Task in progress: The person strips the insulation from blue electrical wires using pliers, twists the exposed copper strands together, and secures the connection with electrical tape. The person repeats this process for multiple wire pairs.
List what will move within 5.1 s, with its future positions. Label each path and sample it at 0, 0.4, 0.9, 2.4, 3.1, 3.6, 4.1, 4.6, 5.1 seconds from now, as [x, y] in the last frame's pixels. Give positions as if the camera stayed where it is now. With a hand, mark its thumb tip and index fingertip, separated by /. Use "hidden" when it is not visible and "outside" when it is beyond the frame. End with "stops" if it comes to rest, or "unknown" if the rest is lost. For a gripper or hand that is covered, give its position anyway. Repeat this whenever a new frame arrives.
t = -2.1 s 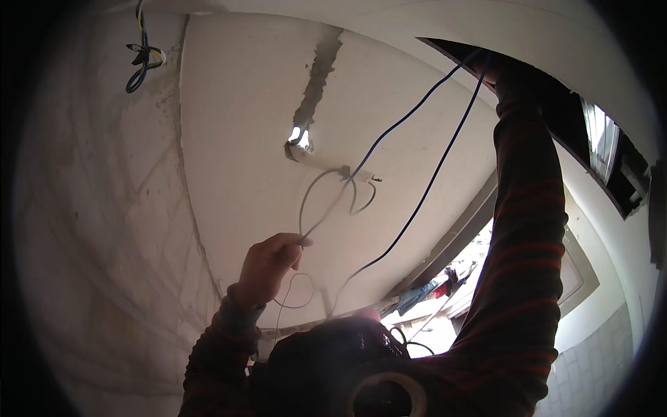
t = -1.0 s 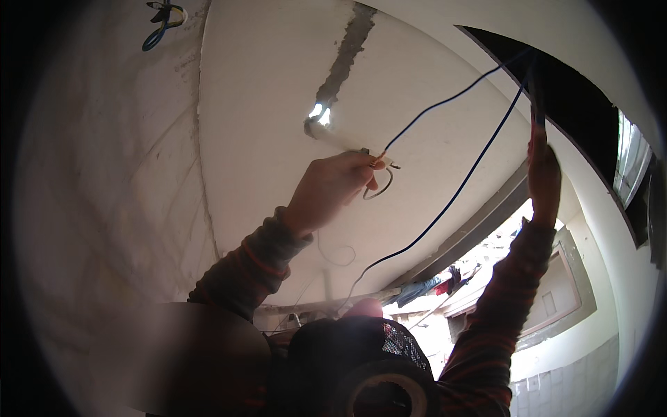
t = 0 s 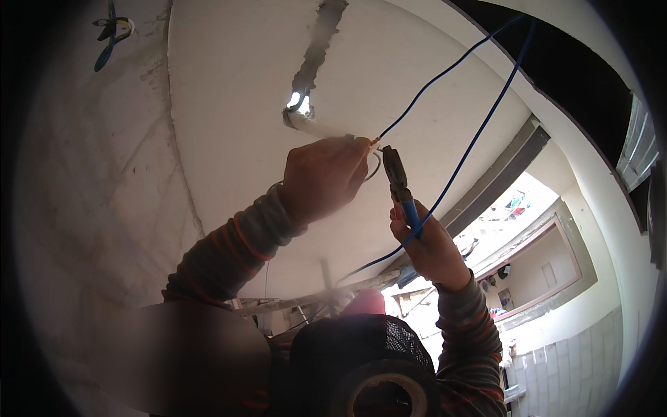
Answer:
red and blue handled pliers: [403, 195] [395, 182] [382, 180] [401, 193] [399, 199] [380, 176] [381, 198] [388, 172] [382, 168]
spliced blue electrical wire: [382, 136] [379, 135] [371, 142] [378, 134] [382, 152] [374, 161] [365, 126] [376, 127] [365, 132]
left hand: [360, 153]/[369, 140] [360, 147]/[363, 145] [349, 161]/[352, 170] [356, 149]/[355, 140] [362, 161]/[357, 161] [353, 172]/[351, 187] [347, 138]/[347, 133] [359, 141]/[359, 135] [346, 147]/[342, 154]
right hand: [396, 223]/[397, 204] [395, 206]/[399, 183] [375, 198]/[379, 177] [399, 222]/[394, 222] [398, 217]/[405, 213] [387, 174]/[387, 161] [370, 213]/[362, 215] [385, 191]/[387, 190] [385, 184]/[390, 172]

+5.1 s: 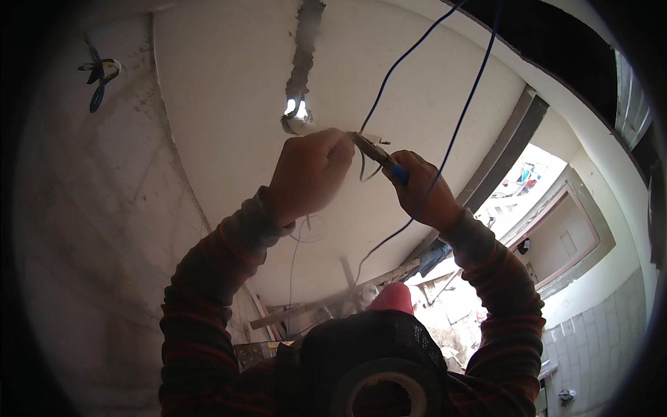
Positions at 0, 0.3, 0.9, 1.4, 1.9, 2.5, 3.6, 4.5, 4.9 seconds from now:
red and blue handled pliers: [385, 161] [379, 167] [346, 156] [380, 183] [393, 180] [386, 182] [405, 180] [362, 178] [371, 182]
spliced blue electrical wire: [363, 128] [376, 163] [367, 179] [371, 158] [383, 170] [372, 163] [393, 172] [389, 205] [368, 154]
left hand: [346, 146]/[343, 153] [351, 196]/[352, 195] [337, 198]/[356, 203] [354, 180]/[358, 176] [358, 192]/[368, 202] [346, 178]/[362, 189] [364, 198]/[371, 215] [349, 232]/[339, 248] [341, 184]/[335, 189]
right hand: [390, 176]/[393, 163] [375, 159]/[375, 148] [322, 141]/[322, 121] [373, 186]/[375, 159] [396, 172]/[395, 161] [390, 180]/[384, 171] [390, 182]/[389, 161] [342, 164]/[337, 151] [370, 182]/[366, 172]

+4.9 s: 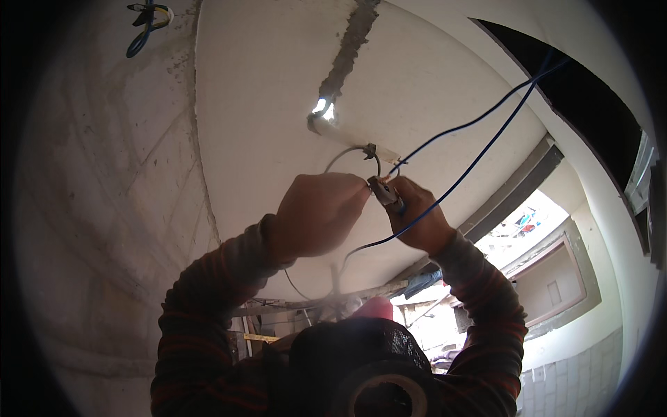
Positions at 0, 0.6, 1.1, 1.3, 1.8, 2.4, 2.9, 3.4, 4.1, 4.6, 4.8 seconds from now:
red and blue handled pliers: [388, 198] [400, 200] [406, 207] [408, 193] [389, 176] [384, 193] [393, 204] [387, 193] [388, 198] [386, 176] [379, 177]
spliced blue electrical wire: [394, 170] [404, 175] [405, 161] [410, 181] [407, 205] [403, 184] [399, 169] [404, 178] [386, 156] [379, 147] [381, 159]
left hand: [366, 194]/[357, 198] [370, 210]/[368, 208] [369, 182]/[360, 185] [373, 205]/[369, 214] [361, 233]/[356, 233] [361, 210]/[357, 220] [364, 190]/[361, 205] [365, 198]/[353, 214] [359, 186]/[365, 186] [348, 170]/[351, 169] [356, 179]/[356, 180]
right hand: [388, 197]/[386, 187] [393, 212]/[394, 187] [397, 235]/[394, 224] [396, 199]/[398, 167] [373, 164]/[375, 135] [374, 188]/[370, 173] [380, 214]/[376, 188] [378, 198]/[373, 165] [381, 211]/[384, 173] [379, 190]/[382, 145] [376, 189]/[376, 146]

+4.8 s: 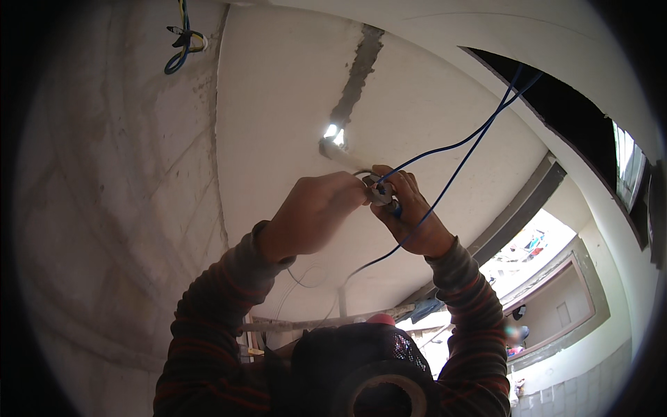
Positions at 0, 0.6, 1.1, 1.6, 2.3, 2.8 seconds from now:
red and blue handled pliers: [382, 195] [394, 202] [390, 208] [391, 219] [379, 214] [394, 244]
spliced blue electrical wire: [384, 178] [388, 184] [390, 187] [395, 194] [386, 186] [411, 179]
left hand: [360, 195]/[361, 197] [364, 205]/[369, 197] [367, 209]/[373, 201] [365, 216]/[373, 217] [355, 213]/[357, 213] [380, 187]/[389, 198]
right hand: [379, 206]/[380, 167] [389, 213]/[388, 180] [386, 220]/[384, 189] [378, 223]/[381, 195] [375, 222]/[375, 207] [379, 249]/[387, 231]

